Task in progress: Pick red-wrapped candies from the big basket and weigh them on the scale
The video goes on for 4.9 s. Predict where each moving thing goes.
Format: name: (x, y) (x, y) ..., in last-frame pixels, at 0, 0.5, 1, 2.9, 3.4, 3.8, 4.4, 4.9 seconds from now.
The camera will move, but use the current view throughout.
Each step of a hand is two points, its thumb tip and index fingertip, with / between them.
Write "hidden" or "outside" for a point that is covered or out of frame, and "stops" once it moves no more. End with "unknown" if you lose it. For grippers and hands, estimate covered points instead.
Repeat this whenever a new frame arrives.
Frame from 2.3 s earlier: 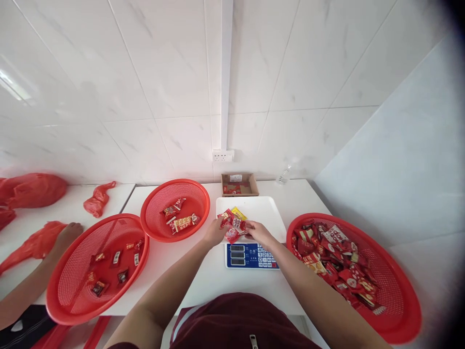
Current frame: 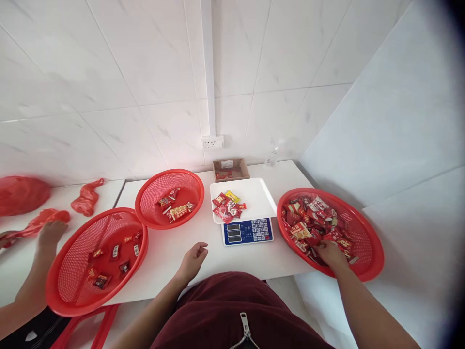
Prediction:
small red candy: hidden (338, 233) (255, 204) hidden hidden hidden hidden hidden
small red candy with white spot: hidden hidden hidden (298, 221) (241, 207) stops
left hand: (207, 250)/(207, 247) (205, 252)/(205, 249) (204, 252)/(205, 250) (208, 255)/(208, 251) (202, 257)/(202, 254) (207, 255)/(208, 252) (207, 258)/(209, 254) (233, 214)/(231, 206)
right hand: (314, 243)/(316, 244) (335, 232)/(336, 229) (251, 205)/(252, 198) (297, 216)/(297, 219) (253, 206)/(252, 203) (285, 231)/(286, 227) (284, 231)/(283, 229) (284, 231)/(282, 230)

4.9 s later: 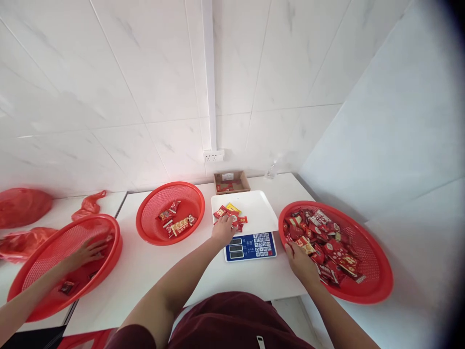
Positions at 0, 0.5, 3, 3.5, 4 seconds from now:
left hand: (235, 227)/(233, 219) (235, 221)/(233, 212) (123, 251)/(111, 245) (124, 245)/(112, 245) (123, 246)/(113, 246)

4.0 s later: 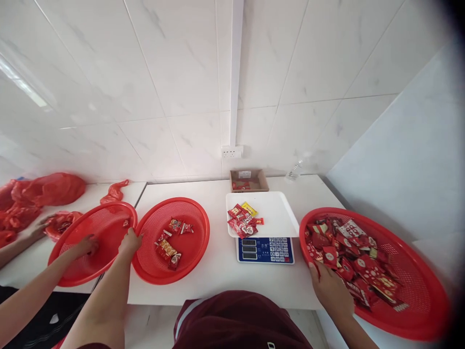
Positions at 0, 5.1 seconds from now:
red plastic basket: (93, 242) (189, 201)
left hand: (141, 232)/(133, 231) (258, 219)/(254, 215)

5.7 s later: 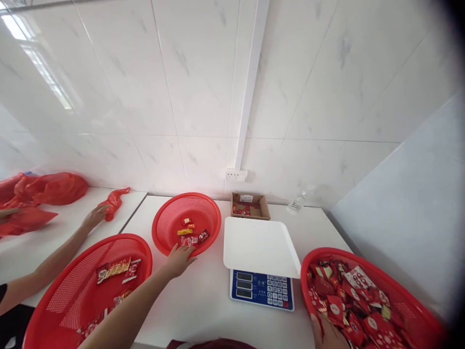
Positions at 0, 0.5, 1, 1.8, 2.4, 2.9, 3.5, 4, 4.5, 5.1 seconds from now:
red and white candy packet: hidden hidden hidden hidden (410, 310) (274, 252) stops
red candy packet with round logo: hidden hidden hidden hidden hidden (309, 249) (298, 259) stops
red and orange candy packet: hidden hidden hidden hidden hidden hidden hidden hidden (383, 332) (262, 259)
left hand: (195, 255)/(195, 247) (185, 244)/(183, 235) (241, 290)/(242, 274) (256, 302)/(258, 288) (259, 295)/(262, 284) (256, 288)/(257, 268) (246, 270)/(243, 251) (251, 289)/(249, 270) (250, 291)/(249, 272) (251, 277)/(250, 255)
right hand: (312, 315)/(311, 310) (324, 312)/(340, 303) (370, 324)/(368, 308) (346, 299)/(349, 283) (366, 298)/(360, 292) (272, 245)/(266, 247) (339, 289)/(340, 275) (374, 321)/(373, 313) (371, 326)/(374, 310) (275, 261)/(274, 248)

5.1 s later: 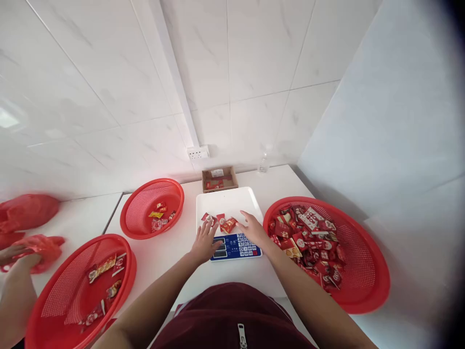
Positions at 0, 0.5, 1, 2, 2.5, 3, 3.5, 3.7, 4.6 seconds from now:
red and orange candy packet: (229, 225) (223, 217) stops
red candy packet with white lettering: hidden hidden hidden hidden hidden hidden (310, 240) (268, 237) (212, 228)
dark red candy packet: hidden hidden hidden hidden hidden (326, 246) (306, 245) (261, 242) (199, 254)
left hand: (220, 242)/(219, 224) (225, 232)/(226, 218) (218, 250)/(217, 236) (217, 253)/(218, 240) (220, 253)/(222, 241) (220, 254)/(222, 241) (232, 259)/(234, 248) (240, 255)/(240, 244) (194, 248)/(197, 248)
right hand: (239, 223)/(239, 212) (328, 249)/(329, 241) (315, 257)/(322, 246) (307, 257)/(311, 249) (309, 255)/(316, 255) (320, 246)/(327, 237) (300, 234)/(301, 225) (262, 243)/(259, 233) (216, 216)/(215, 215)

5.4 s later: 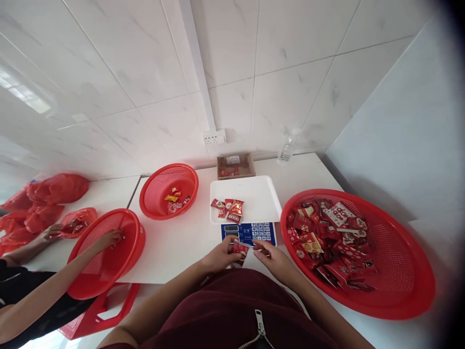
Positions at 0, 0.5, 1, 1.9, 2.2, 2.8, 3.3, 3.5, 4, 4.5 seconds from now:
dark red candy packet: (240, 250) (239, 249) (241, 248) (232, 247) (229, 247) (246, 253) (310, 239) (301, 241) stops
red candy packet with round logo: hidden hidden hidden (326, 218) (240, 210) (230, 205) stops
left hand: (246, 256)/(242, 241) (246, 256)/(245, 244) (248, 252)/(245, 249) (240, 250)/(237, 246) (235, 250)/(232, 247) (252, 268)/(247, 254) (209, 210)/(216, 204) (212, 206)/(221, 200) (209, 202)/(214, 194) (215, 208)/(216, 204)
right hand: (254, 249)/(251, 242) (330, 241)/(325, 240) (350, 256)/(347, 254) (328, 220)/(325, 220) (243, 212)/(240, 213) (242, 259)/(236, 244) (303, 237)/(303, 231) (297, 243)/(295, 236) stops

